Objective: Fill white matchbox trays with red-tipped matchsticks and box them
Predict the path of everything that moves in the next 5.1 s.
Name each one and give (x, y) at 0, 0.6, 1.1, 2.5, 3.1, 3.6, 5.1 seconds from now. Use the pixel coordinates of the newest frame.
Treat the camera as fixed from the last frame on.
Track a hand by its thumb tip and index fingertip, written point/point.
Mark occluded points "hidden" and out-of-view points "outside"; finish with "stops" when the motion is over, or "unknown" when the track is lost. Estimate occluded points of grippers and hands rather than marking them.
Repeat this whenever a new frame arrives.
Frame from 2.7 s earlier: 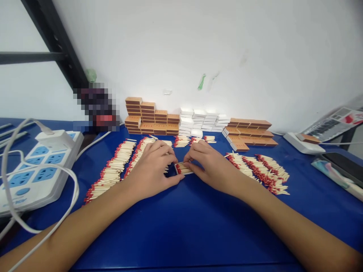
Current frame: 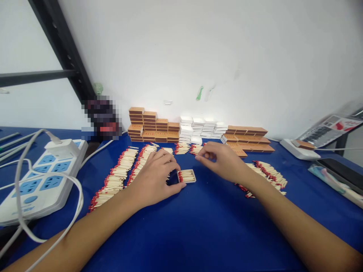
white matchbox tray full of matches: (187, 176) (186, 177) (187, 178) (183, 167) (185, 166) (185, 164) hidden
brown matchbox sleeve: (174, 125) (174, 125) (172, 122) (202, 167) (203, 163) (200, 160) hidden
left hand: (185, 184)/(180, 176) (184, 184)/(179, 178) (186, 186)/(181, 180) (181, 172)/(177, 167) (181, 173)/(178, 165) (181, 170)/(180, 161) (183, 169)/(184, 164)
right hand: (199, 156)/(202, 160) (207, 143)/(211, 148) (165, 128)/(167, 118) (207, 176)/(205, 164) (202, 174)/(202, 163) (200, 167)/(198, 155) unknown

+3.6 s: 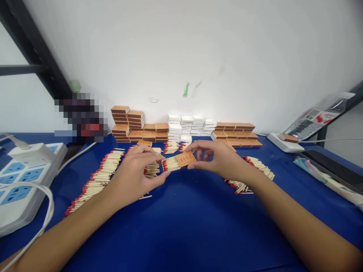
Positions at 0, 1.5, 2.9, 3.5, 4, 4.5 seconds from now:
brown matchbox sleeve: (185, 159) hidden (235, 145) (238, 147) stops
brown matchbox sleeve: (145, 144) (145, 144) (145, 144) (145, 144) (144, 143) (180, 155)
left hand: (168, 171)/(167, 161) (169, 170)/(170, 165) (165, 166)/(168, 163) (176, 189)/(166, 195) (172, 182)/(165, 193) (171, 178)/(164, 189)

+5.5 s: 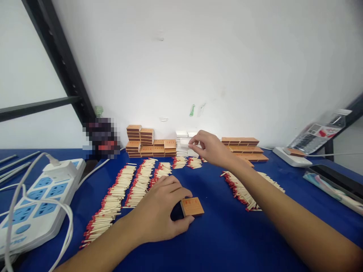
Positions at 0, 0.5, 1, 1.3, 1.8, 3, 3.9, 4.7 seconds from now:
brown matchbox sleeve: (192, 207) (206, 224) stops
white matchbox tray: (185, 142) (198, 188) (198, 188) (197, 186) (192, 194) (199, 197) (200, 198) (201, 200)
left hand: (192, 219)/(194, 200) (189, 195)/(188, 190) (185, 195)/(188, 193) (193, 200)/(192, 190) (197, 207)/(186, 202) (196, 204)/(194, 193) (198, 207)/(195, 193) (198, 208)/(197, 193)
right hand: (191, 145)/(191, 148) (209, 180)/(208, 181) (265, 202)/(263, 202) (261, 209)/(260, 212) (267, 208)/(270, 217) (234, 191)/(233, 196) (255, 197)/(250, 198) (253, 207)/(244, 206)

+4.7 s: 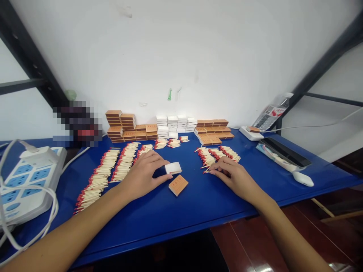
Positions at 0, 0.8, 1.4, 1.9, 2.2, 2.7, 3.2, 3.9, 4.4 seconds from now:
red-tipped matchstick: (208, 172) (195, 171) (171, 171) hidden hidden hidden hidden hidden hidden
red-tipped matchstick: hidden hidden hidden hidden (217, 174) (214, 172) (213, 172) (173, 174) hidden
right hand: (213, 171)/(208, 171) (197, 168)/(198, 171) (181, 164)/(179, 165) (213, 169)/(216, 175) (220, 172)/(222, 177) (216, 170)/(218, 174) (215, 171)/(217, 175) (179, 170)/(180, 172) (187, 172)/(187, 175)

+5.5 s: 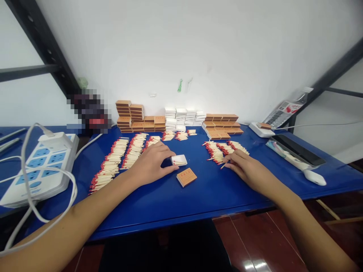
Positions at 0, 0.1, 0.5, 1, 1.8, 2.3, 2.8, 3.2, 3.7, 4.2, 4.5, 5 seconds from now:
small bunch of red-tipped matchsticks: (224, 165) (222, 165) (221, 166) (221, 166) (186, 163) (189, 171) (186, 172) (180, 165) (180, 167) hidden hidden hidden
right hand: (226, 164)/(224, 165) (226, 164)/(225, 166) (226, 166)/(225, 166) (224, 165)/(227, 169) (193, 162)/(191, 163) (192, 165)/(186, 165) (192, 168)/(188, 170) (186, 164)/(183, 164) (186, 162)/(184, 164) (194, 156)/(195, 158) (226, 163)/(225, 163) (227, 162)/(226, 164)

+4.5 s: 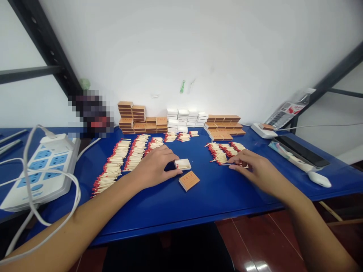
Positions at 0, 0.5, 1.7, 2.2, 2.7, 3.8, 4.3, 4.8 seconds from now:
white matchbox tray: (183, 164) (182, 162) (185, 162) (190, 165) (192, 165) (192, 168) (189, 165) (190, 165)
red-tipped matchstick: (225, 165) (226, 164) (209, 160) hidden hidden hidden hidden hidden
red-tipped matchstick: hidden hidden hidden hidden (225, 162) (217, 160) hidden hidden
left hand: (182, 171)/(181, 163) (181, 169)/(180, 160) (184, 169)/(183, 159) (189, 174)/(187, 163) (190, 174)/(188, 163) (191, 176)/(190, 166) (188, 172)/(187, 161) (189, 173)/(187, 162)
right hand: (230, 164)/(229, 164) (231, 163)/(230, 165) (216, 160)/(216, 163) (210, 157)/(207, 159) (228, 164)/(228, 164) (222, 162)/(218, 163) (228, 161)/(224, 161) (229, 163)/(228, 164)

